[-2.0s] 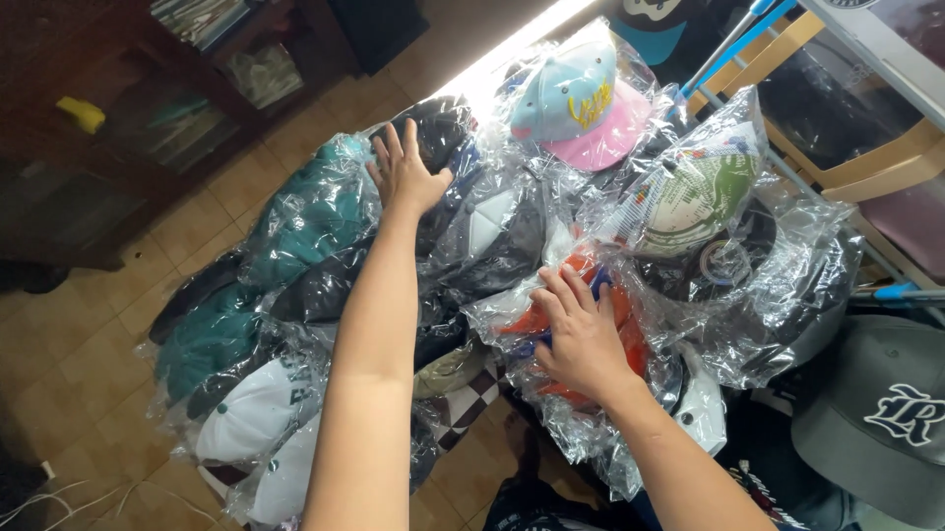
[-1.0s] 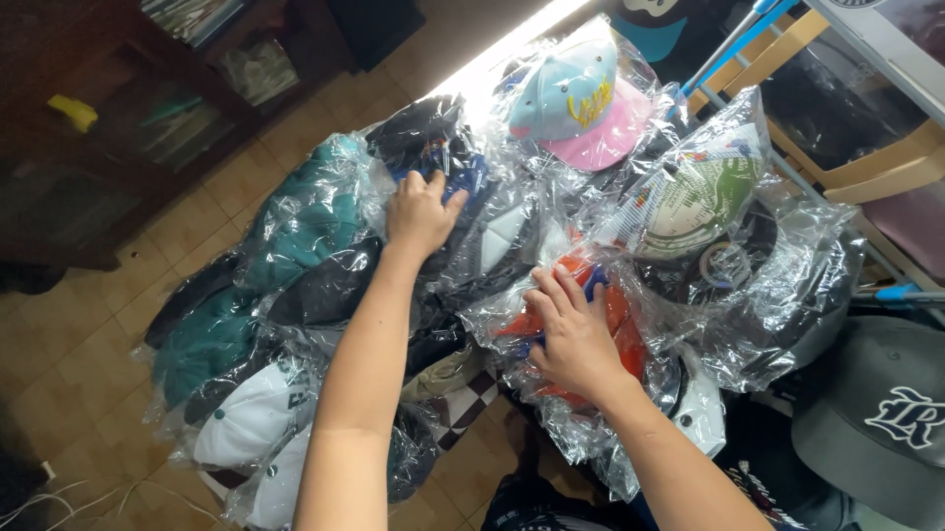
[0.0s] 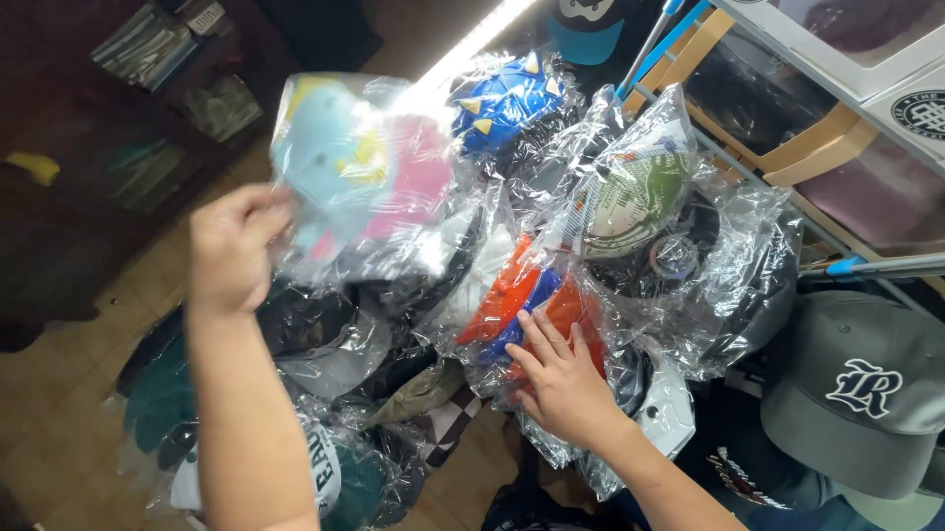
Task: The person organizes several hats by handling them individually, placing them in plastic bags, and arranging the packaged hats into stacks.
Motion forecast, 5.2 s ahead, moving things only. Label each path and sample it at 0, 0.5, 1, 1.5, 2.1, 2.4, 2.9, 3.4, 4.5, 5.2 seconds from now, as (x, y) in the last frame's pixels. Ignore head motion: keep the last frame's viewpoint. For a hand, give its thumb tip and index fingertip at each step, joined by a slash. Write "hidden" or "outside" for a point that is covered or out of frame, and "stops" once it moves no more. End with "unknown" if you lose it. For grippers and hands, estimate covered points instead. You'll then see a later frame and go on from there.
bagged light blue and pink cap: (359, 174) (351, 249) (361, 269) hidden hidden hidden hidden hidden hidden hidden
bagged green patterned cap: (644, 204) (644, 204) (644, 204) (379, 246) (343, 249) stops
bagged black cap with yellow lettering: (569, 155) (569, 155) (569, 155) (569, 155) (569, 155) (558, 162) (501, 166) stops
bagged olive green cap: hidden hidden hidden hidden hidden (663, 225) (663, 225) (668, 212) (623, 178) (690, 204)
left hand: (289, 208)/(289, 192) (328, 295)/(269, 231) (631, 278)/(566, 176) (373, 280)/(262, 218) (630, 259)/(560, 175) (534, 188)/(518, 126) (501, 204)/(480, 156) (641, 262)/(624, 216) (583, 172)/(586, 158) (669, 267)/(693, 216)
right hand: (513, 394)/(507, 345) (520, 396)/(514, 357) (597, 438)/(596, 425) (630, 469)/(633, 459) (641, 468)/(646, 455) (652, 484)/(657, 471) (647, 497)/(650, 483) (667, 510)/(670, 495) (693, 511)/(695, 486) (679, 512)/(680, 488)

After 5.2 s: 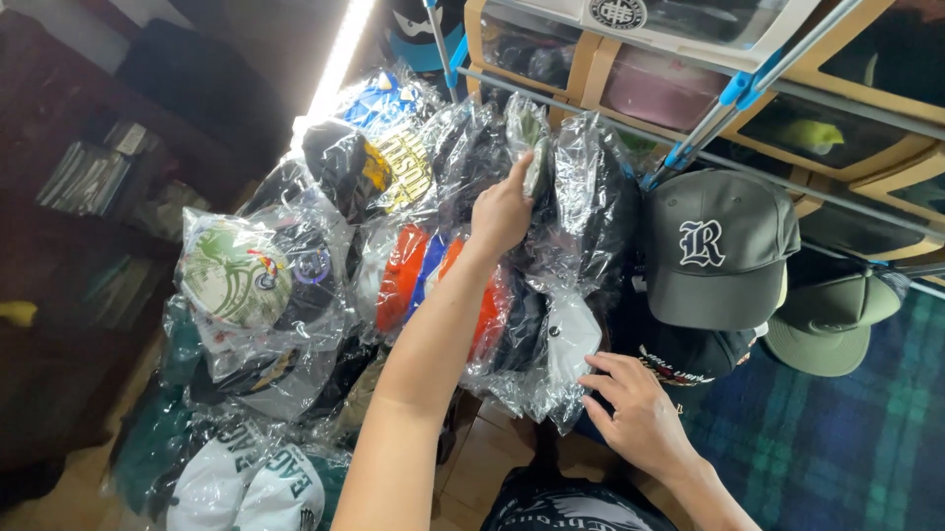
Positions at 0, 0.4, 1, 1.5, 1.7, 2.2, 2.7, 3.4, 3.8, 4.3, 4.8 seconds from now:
bagged olive green cap: (524, 145) (532, 154) (491, 162) (491, 162) (491, 162) (491, 162) (491, 162) (491, 162) (491, 162) hidden hidden
bagged black cap: (594, 196) (594, 196) (614, 202) (623, 235) (607, 231) (602, 221) (588, 210) (588, 210) (588, 210) (588, 210) hidden
left hand: (526, 202)/(528, 153) (517, 224)/(549, 171) (616, 251)/(622, 223) (531, 245)/(530, 212) (524, 245)/(524, 228) (567, 243)/(570, 205) (544, 212)/(547, 178) (672, 294)/(709, 254) (682, 325)/(716, 298) (710, 515)/(750, 465) (672, 480)/(729, 453)
right hand: (584, 399)/(581, 380) (571, 408)/(568, 389) (592, 359)/(598, 310) (594, 336)/(629, 279) (567, 324)/(598, 263) (568, 315)/(552, 307) (765, 447)/(756, 431) (805, 500)/(846, 449) (838, 515)/(876, 461) (826, 513)/(868, 488) outside

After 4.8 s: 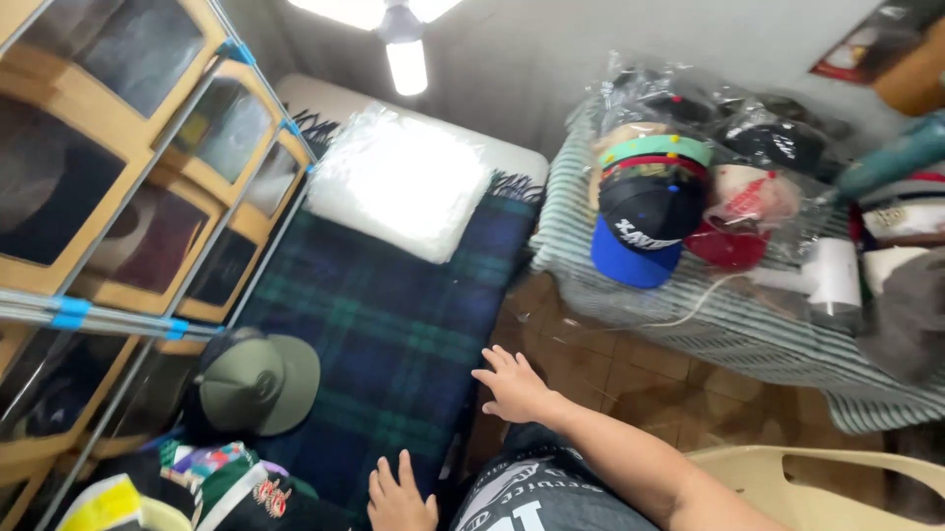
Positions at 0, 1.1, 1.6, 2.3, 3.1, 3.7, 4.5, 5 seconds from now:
stack of caps with blue brim in front: (647, 207) (649, 218) (654, 230) (649, 242) (635, 254) (622, 241) (654, 217) (654, 217)
bagged tan cap: (638, 136) (638, 136) (642, 161) (638, 167) (634, 176) (637, 142) stops
black cap with gold NY logo: (771, 145) (771, 145) (771, 145) (771, 145) (771, 145) (771, 145) (768, 144) (793, 118)
clear plastic bag: (771, 145) (771, 145) (771, 145) (771, 145) (771, 145) (771, 145) (766, 146) (797, 119)
left hand: (436, 502)/(403, 454) (655, 250)/(691, 161) (653, 256)/(715, 183) (663, 247)/(715, 170) (661, 248)/(703, 170) (658, 208)/(695, 142) (680, 218)/(680, 158) (703, 198)/(680, 146)
right hand: (487, 410)/(474, 372) (673, 181)/(678, 153) (679, 142)/(682, 128) (665, 134)/(676, 178) (674, 152)/(673, 147) (737, 143)/(744, 121) (766, 161)/(803, 118) (819, 127)/(845, 114)

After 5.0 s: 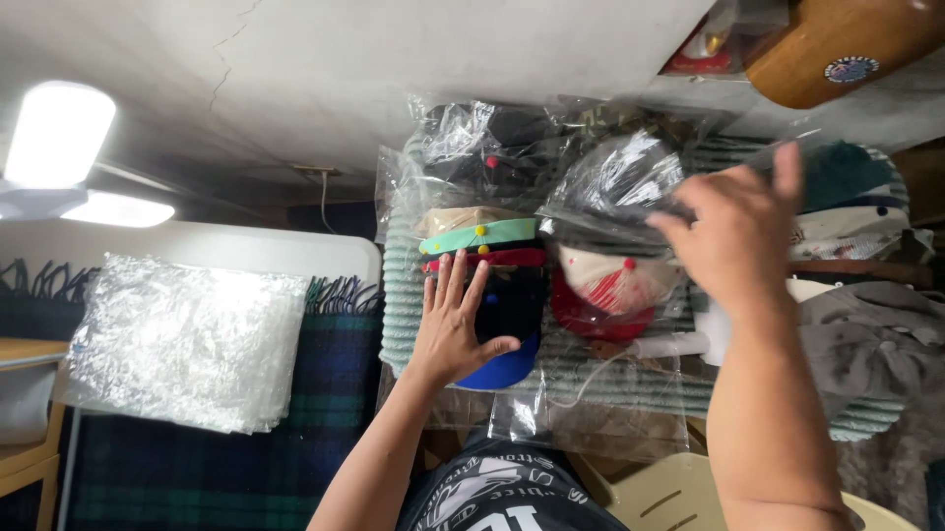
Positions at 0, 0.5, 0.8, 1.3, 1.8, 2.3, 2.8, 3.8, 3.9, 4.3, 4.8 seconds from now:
black cap with gold NY logo: (620, 195) (407, 340) (283, 479) outside outside (244, 522) (255, 510) outside outside outside outside
clear plastic bag: (628, 192) (410, 304) (285, 468) outside outside outside outside outside (254, 506) outside outside
left hand: (519, 343)/(485, 262) (333, 413)/(297, 356) outside outside outside outside outside outside outside outside outside
right hand: (649, 214)/(676, 199) (483, 278)/(479, 248) (282, 425)/(290, 421) outside outside/(175, 513) (215, 488)/(224, 462) (225, 454)/(230, 459) (238, 442)/(234, 441) (240, 417)/(235, 417) outside outside

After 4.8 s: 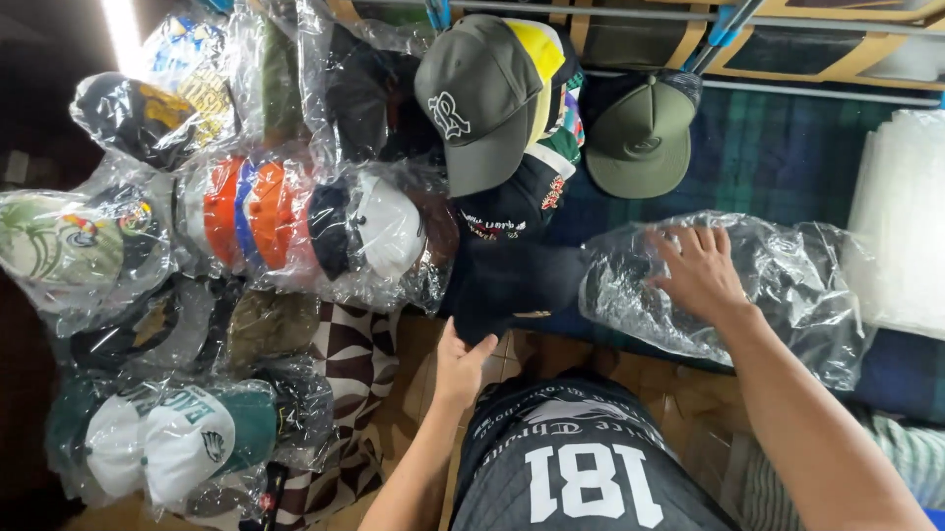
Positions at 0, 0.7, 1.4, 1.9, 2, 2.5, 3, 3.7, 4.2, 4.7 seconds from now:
black cap with gold NY logo: (512, 288) (560, 299) (493, 252) (491, 240) stops
clear plastic bag: (723, 292) (711, 274) (711, 274) (709, 281) (699, 284) (666, 295) (692, 295) (679, 289) (698, 268) (694, 258)
left hand: (493, 336)/(483, 312) (505, 338)/(486, 339) (473, 281)/(456, 276) (582, 304)/(549, 278) (576, 314)/(547, 279) (675, 301)/(672, 273) (775, 212)/(758, 214) (621, 221)/(613, 199) (617, 179)/(618, 162) (671, 319)/(662, 247)
right hand: (653, 282)/(649, 232) (648, 291)/(608, 288) (503, 260)/(502, 242) (860, 370)/(882, 391) (810, 364)/(839, 383) (776, 368)/(784, 375) (805, 380)/(806, 381) (776, 203)/(798, 209) (831, 203)/(823, 213) (737, 270)/(774, 221)

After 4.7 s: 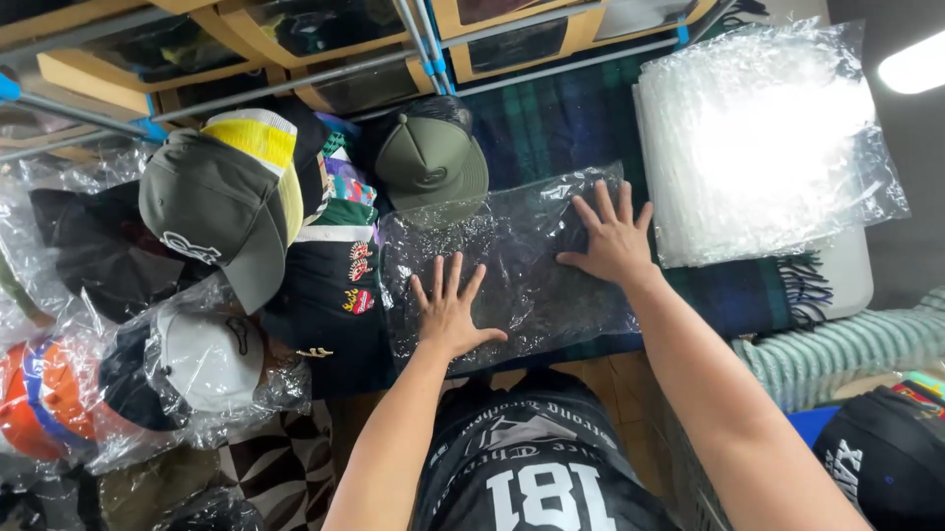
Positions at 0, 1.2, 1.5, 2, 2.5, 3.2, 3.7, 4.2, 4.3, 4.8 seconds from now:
clear plastic bag: (509, 270) (572, 234) (542, 268) (531, 292) (536, 276) (526, 287) (527, 286) (521, 274) (523, 281) (571, 275)
left hand: (509, 338)/(482, 267) (509, 354)/(525, 324) (473, 363)/(483, 337) (447, 389)/(475, 344) (455, 320)/(460, 290) (487, 324)/(455, 288) (500, 332)/(501, 249) (490, 335)/(478, 282) (489, 332)/(474, 281) (468, 307)/(433, 277)
right hand: (559, 261)/(576, 200) (647, 353)/(654, 343) (608, 413)/(611, 377) (618, 319)/(598, 307) (602, 315)/(604, 318) (582, 299)/(612, 265) (530, 306)/(543, 248) (570, 286)/(625, 255) (569, 306)/(632, 280) (653, 318)/(646, 320)

